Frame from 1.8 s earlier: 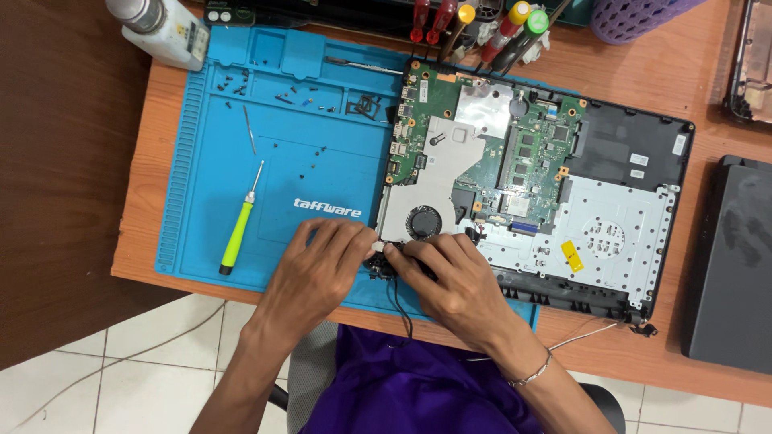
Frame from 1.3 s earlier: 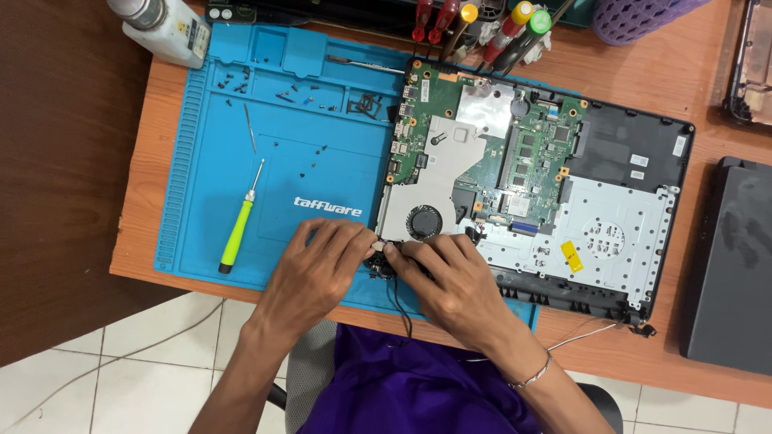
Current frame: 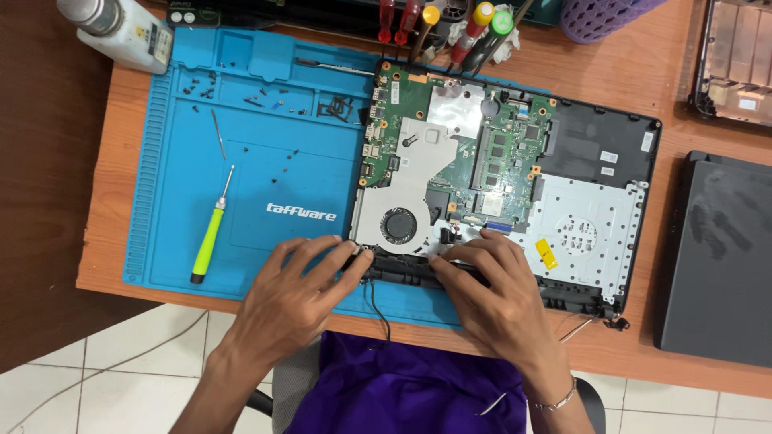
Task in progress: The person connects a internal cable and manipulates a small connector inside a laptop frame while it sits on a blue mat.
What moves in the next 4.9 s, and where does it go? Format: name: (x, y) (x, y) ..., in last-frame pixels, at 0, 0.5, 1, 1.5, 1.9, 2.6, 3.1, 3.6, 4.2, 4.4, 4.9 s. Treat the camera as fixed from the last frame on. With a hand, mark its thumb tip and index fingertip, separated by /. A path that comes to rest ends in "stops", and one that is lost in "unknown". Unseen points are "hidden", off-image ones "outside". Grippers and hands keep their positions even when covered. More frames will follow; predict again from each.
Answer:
black internal cable with small connector: (401, 258) (401, 259) (405, 258) (416, 255) (424, 256) (430, 257) (429, 258) (430, 260) (446, 256) stops
left hand: (325, 286)/(364, 253) (358, 305)/(373, 261) (385, 307)/(384, 259) (395, 311)/(394, 260) (406, 316)/(406, 262) (408, 325)/(419, 262) (412, 329)/(409, 261) (416, 324)/(413, 261) (424, 327)/(430, 265) (427, 327)/(431, 266) (425, 320)/(436, 266)
right hand: (448, 281)/(432, 257) (451, 289)/(424, 258) (444, 293)/(419, 259) (462, 280)/(438, 255) (446, 276)/(443, 258) (452, 280)/(444, 262) (451, 287)/(439, 266) (452, 292)/(435, 264) (461, 263)/(462, 247) (462, 261)/(460, 248) (463, 275)/(448, 253)

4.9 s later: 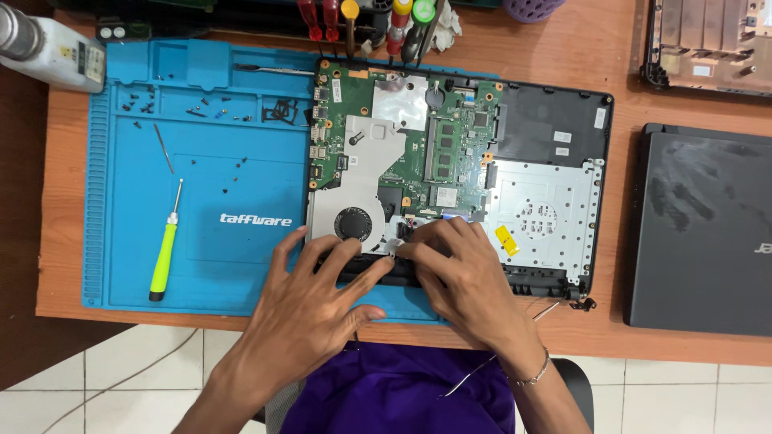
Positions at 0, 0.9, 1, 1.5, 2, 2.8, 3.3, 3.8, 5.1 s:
black internal cable with small connector: (394, 254) (397, 253) (396, 252) (393, 252) (398, 245) (395, 243) (384, 254) (382, 255) (352, 255)
left hand: (381, 318)/(388, 262) (393, 329)/(392, 265) (395, 323)/(392, 263) (408, 327)/(382, 262) (403, 325)/(381, 260) (390, 315)/(371, 264) (384, 312)/(363, 259) (385, 317)/(368, 263) (354, 312)/(325, 263)
right hand: (419, 268)/(400, 248) (426, 264)/(406, 248) (426, 265)/(404, 249) (429, 269)/(398, 247) (431, 256)/(407, 233) (429, 255)/(394, 222) (414, 285)/(386, 256) (421, 288)/(384, 255) (411, 285)/(364, 250)

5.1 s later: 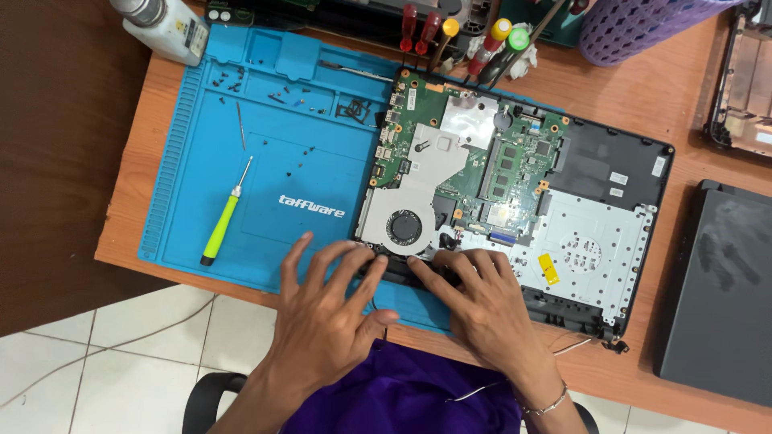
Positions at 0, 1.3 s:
left hand: (400, 311)/(378, 261) (363, 298)/(361, 250)

